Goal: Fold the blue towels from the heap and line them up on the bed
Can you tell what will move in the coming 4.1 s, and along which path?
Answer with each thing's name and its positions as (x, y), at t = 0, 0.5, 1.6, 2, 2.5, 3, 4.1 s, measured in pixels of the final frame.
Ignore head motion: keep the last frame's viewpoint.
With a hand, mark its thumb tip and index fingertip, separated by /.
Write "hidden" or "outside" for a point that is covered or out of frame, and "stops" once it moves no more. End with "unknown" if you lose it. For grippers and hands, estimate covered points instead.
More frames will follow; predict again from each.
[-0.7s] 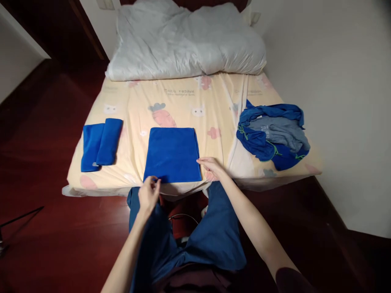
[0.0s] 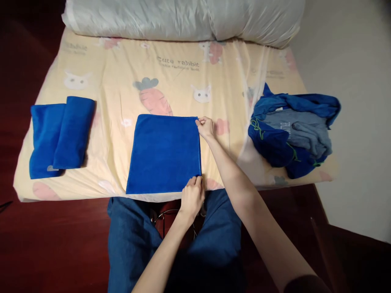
left hand: (200, 184)/(204, 183) (205, 186)/(206, 182) (157, 138)/(152, 124) (157, 153)/(154, 138) (142, 198)/(139, 181) (129, 202)/(136, 189) (127, 206)/(135, 194)
right hand: (196, 120)/(196, 122) (193, 121)/(194, 115) (182, 134)/(188, 120) (181, 148)/(186, 134) (189, 189)/(190, 172) (202, 195)/(195, 186) (208, 190)/(203, 185)

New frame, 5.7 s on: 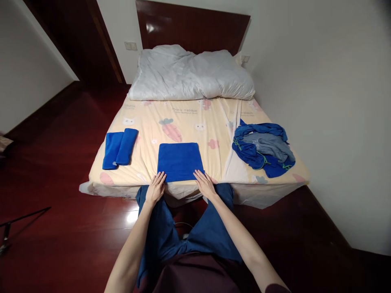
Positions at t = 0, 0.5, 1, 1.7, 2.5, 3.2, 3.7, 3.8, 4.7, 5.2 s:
bright blue towel: (180, 162) (180, 163) (180, 162) (179, 165) (179, 165) (179, 164) (179, 164) (179, 164) (182, 170) (181, 170)
left hand: (163, 184)/(167, 174) (159, 182)/(164, 173) (156, 182)/(161, 174) (157, 178)/(156, 175) (157, 178)/(157, 176) (165, 181)/(165, 170) (162, 180)/(163, 169) (160, 180)/(164, 170) (156, 184)/(160, 175) (159, 180)/(158, 176)
right hand: (196, 180)/(192, 172) (204, 178)/(197, 169) (206, 177)/(201, 171) (204, 174)/(204, 174) (205, 173)/(207, 170) (201, 180)/(198, 171) (203, 176)/(197, 167) (204, 177)/(197, 168) (208, 181)/(203, 174) (207, 175)/(208, 174)

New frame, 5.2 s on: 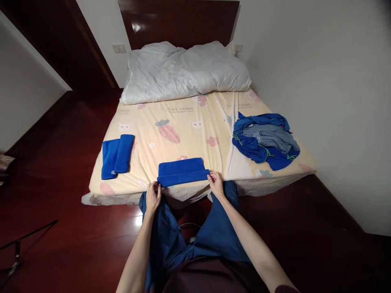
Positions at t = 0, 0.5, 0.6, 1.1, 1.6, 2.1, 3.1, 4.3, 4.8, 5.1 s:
bright blue towel: (182, 172) (182, 171) (182, 171) (181, 171) (180, 171) (183, 176) (182, 180) (181, 180) (164, 169) (136, 162)
left hand: (160, 185)/(158, 182) (163, 187)/(161, 179) (165, 188)/(164, 179) (167, 186)/(166, 174) (160, 185)/(164, 175) (161, 188)/(162, 179) (159, 186)/(157, 181) (163, 179)/(162, 182) (143, 167)/(144, 165) (113, 160)/(115, 155)
right hand: (209, 175)/(210, 174) (205, 182)/(206, 174) (203, 184)/(202, 175) (201, 181)/(197, 171) (204, 176)/(197, 166) (210, 182)/(203, 174) (206, 174)/(208, 174) (199, 178)/(194, 171) (180, 178)/(179, 174) (152, 176)/(152, 171)

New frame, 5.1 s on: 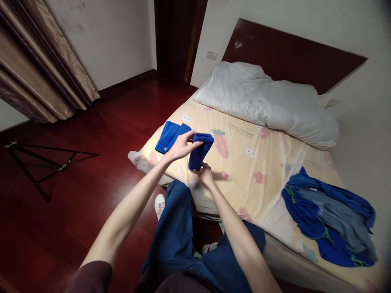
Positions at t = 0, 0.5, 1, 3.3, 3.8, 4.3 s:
bright blue towel: (199, 152) (172, 128) (174, 128) hidden hidden (230, 166)
gray-blue towel: (339, 218) (339, 218) (339, 218) (355, 225) outside outside
left hand: (202, 143)/(201, 139) (176, 132)/(179, 126) (172, 121)/(171, 106) unknown
right hand: (195, 170)/(197, 166) (169, 162)/(172, 158) (170, 162)/(175, 157) outside unknown

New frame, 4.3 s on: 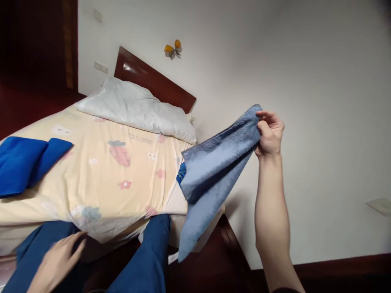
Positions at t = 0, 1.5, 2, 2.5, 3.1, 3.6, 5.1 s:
gray-blue towel: (215, 171) (58, 235) (84, 236) (105, 190) (136, 174) (132, 199) (147, 155)
right hand: (255, 119)/(254, 114) (158, 233)/(160, 226) (166, 234)/(168, 225) (193, 176)/(190, 176) (209, 184)/(207, 184) (209, 182)/(207, 181) (198, 154)/(196, 153)

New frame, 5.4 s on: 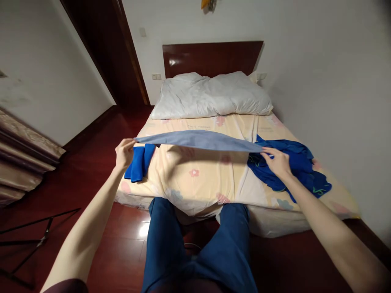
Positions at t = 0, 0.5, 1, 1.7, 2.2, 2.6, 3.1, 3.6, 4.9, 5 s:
gray-blue towel: (199, 141) (199, 171) (201, 172) (189, 175) (189, 175) (196, 175) (195, 169) stops
left hand: (133, 143)/(138, 142) (147, 186)/(151, 187) (148, 190)/(151, 192) (174, 162)/(169, 155) (170, 151)/(165, 151) (166, 148)/(164, 149) (171, 150)/(167, 146) (171, 153)/(164, 147) (203, 241)/(204, 226) (207, 235)/(206, 223)
right hand: (263, 153)/(260, 152) (253, 193)/(250, 194) (257, 196)/(254, 195) (215, 163)/(219, 156) (229, 155)/(231, 152) (234, 152)/(233, 154) (226, 153)/(226, 149) (232, 154)/(238, 151) (224, 215)/(222, 211) (228, 213)/(224, 211)

